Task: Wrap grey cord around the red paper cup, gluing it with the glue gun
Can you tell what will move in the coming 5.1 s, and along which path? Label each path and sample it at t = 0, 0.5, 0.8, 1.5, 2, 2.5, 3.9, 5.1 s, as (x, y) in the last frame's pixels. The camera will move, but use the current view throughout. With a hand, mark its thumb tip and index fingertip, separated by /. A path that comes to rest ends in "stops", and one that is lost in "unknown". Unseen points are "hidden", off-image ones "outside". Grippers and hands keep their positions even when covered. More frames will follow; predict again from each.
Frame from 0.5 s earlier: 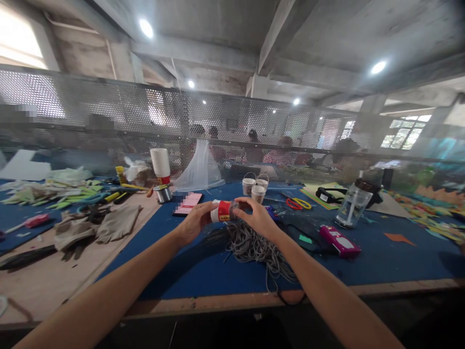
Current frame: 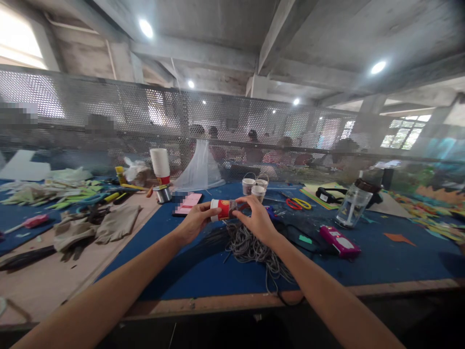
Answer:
red paper cup: (223, 209) (221, 206) (221, 205) (219, 205) (218, 204) stops
blue glue gun: (270, 210) (270, 210) (270, 210) (261, 203) (256, 188) (251, 193) (245, 205) (245, 205)
left hand: (221, 209)/(223, 207) (216, 203)/(218, 207) (216, 203)/(219, 205) (215, 202)/(217, 203) (214, 202)/(216, 202) stops
right hand: (233, 212)/(234, 203) (235, 208)/(234, 212) (260, 201)/(262, 201) (264, 206)/(267, 213) (255, 193)/(258, 192) (248, 201)/(248, 201) (237, 211)/(244, 210) (238, 212)/(244, 210)

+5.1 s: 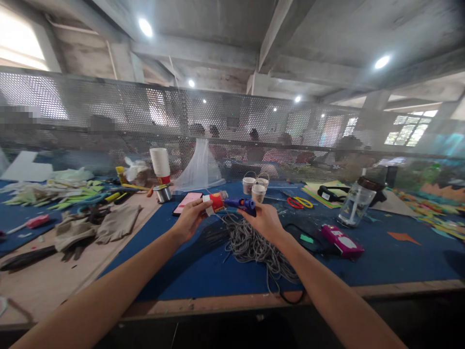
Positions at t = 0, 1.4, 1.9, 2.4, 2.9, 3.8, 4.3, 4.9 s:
red paper cup: (216, 202) (214, 201) (214, 200) (215, 200) (216, 202) (219, 203) (220, 203) (224, 210)
blue glue gun: (244, 205) (243, 207) (243, 207) (246, 201) (254, 194) (258, 207) (267, 209) (267, 209)
left hand: (211, 201)/(213, 199) (210, 199)/(211, 197) (208, 199)/(209, 197) (208, 199)/(209, 197) (213, 202)/(214, 199) (216, 206)/(217, 201) (218, 206)/(218, 200) (223, 211)/(225, 206)
right hand: (237, 211)/(244, 210) (237, 212)/(244, 210) (238, 213)/(245, 211) (238, 208)/(243, 208) (251, 198)/(254, 205) (261, 205)/(264, 205) (228, 222)/(227, 219) (231, 214)/(231, 214)

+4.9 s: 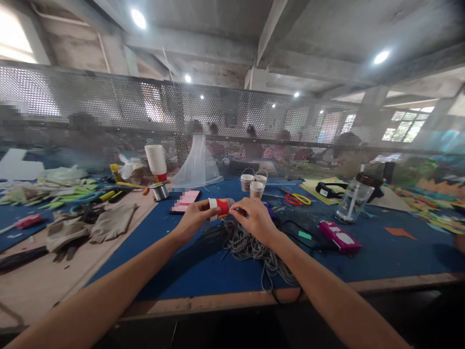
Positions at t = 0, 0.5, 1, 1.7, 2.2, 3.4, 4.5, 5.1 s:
left hand: (220, 209)/(222, 203) (222, 212)/(225, 207) (223, 216)/(226, 210) (223, 218)/(226, 212) (223, 219)/(226, 213) (220, 216)/(224, 209) (211, 200)/(212, 199) (209, 198)/(208, 196)
right hand: (229, 211)/(229, 212) (231, 208)/(230, 208) (233, 207)/(232, 207) (233, 207)/(232, 207) (233, 206)/(233, 207) (244, 193)/(236, 200) (232, 212)/(231, 213) (261, 208)/(267, 208)

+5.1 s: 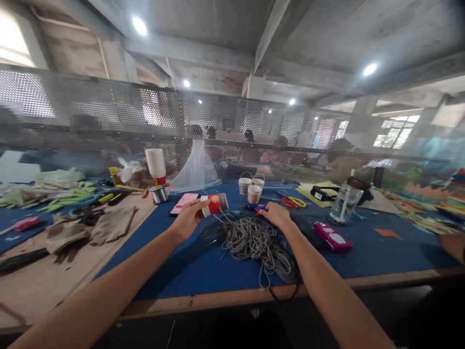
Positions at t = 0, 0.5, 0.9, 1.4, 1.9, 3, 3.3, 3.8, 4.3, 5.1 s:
blue glue gun: (258, 207) (253, 196) (250, 187) (246, 193) (241, 201) stops
right hand: (258, 210)/(264, 210) (255, 198)/(255, 205) (248, 193)/(248, 197) (240, 202)/(240, 204) (235, 207)/(238, 205) stops

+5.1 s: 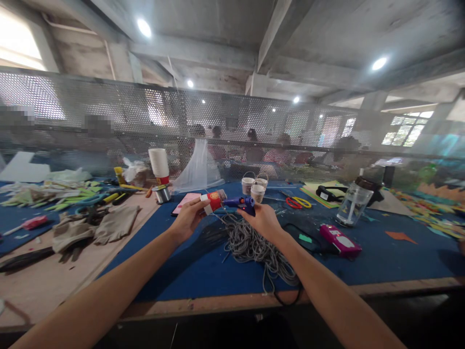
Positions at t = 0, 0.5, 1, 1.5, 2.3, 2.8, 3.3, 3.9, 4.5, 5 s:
red paper cup: (214, 201) (215, 202) (216, 203) (217, 204) (221, 207) (226, 213) (227, 216) stops
blue glue gun: (243, 205) (246, 198) (256, 200) (260, 207) (268, 210) stops
left hand: (208, 200)/(208, 198) (209, 200)/(211, 199) (212, 205)/(213, 200) (214, 206)/(215, 201) (219, 208)/(220, 204) (224, 215)/(226, 210) (224, 218)/(227, 213) stops
right hand: (237, 211)/(242, 207) (241, 205)/(243, 208) (254, 202)/(260, 212) (262, 208)/(269, 213) (229, 216)/(229, 216) (232, 210)/(232, 210) (234, 208)/(234, 209) stops

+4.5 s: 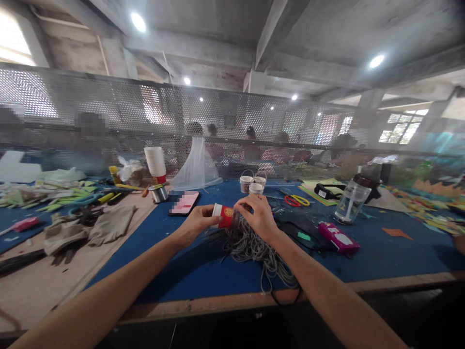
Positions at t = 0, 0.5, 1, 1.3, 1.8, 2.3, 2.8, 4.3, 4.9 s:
red paper cup: (225, 216) (226, 217) (226, 217) (225, 217) (226, 217) (225, 217) (225, 217) (220, 209) (214, 204)
left hand: (223, 219)/(227, 213) (223, 220)/(226, 215) (224, 220)/(226, 215) (223, 219)/(225, 214) (223, 219)/(226, 214) (222, 220)/(225, 214) (222, 221)/(225, 215) (214, 205)/(218, 206) (208, 199)/(210, 202)
right hand: (234, 206)/(235, 208) (233, 206)/(234, 209) (233, 206)/(235, 209) (234, 205)/(236, 208) (235, 205)/(237, 207) (234, 205)/(236, 208) (234, 205)/(236, 208) (230, 220)/(228, 198) (230, 216)/(228, 218)

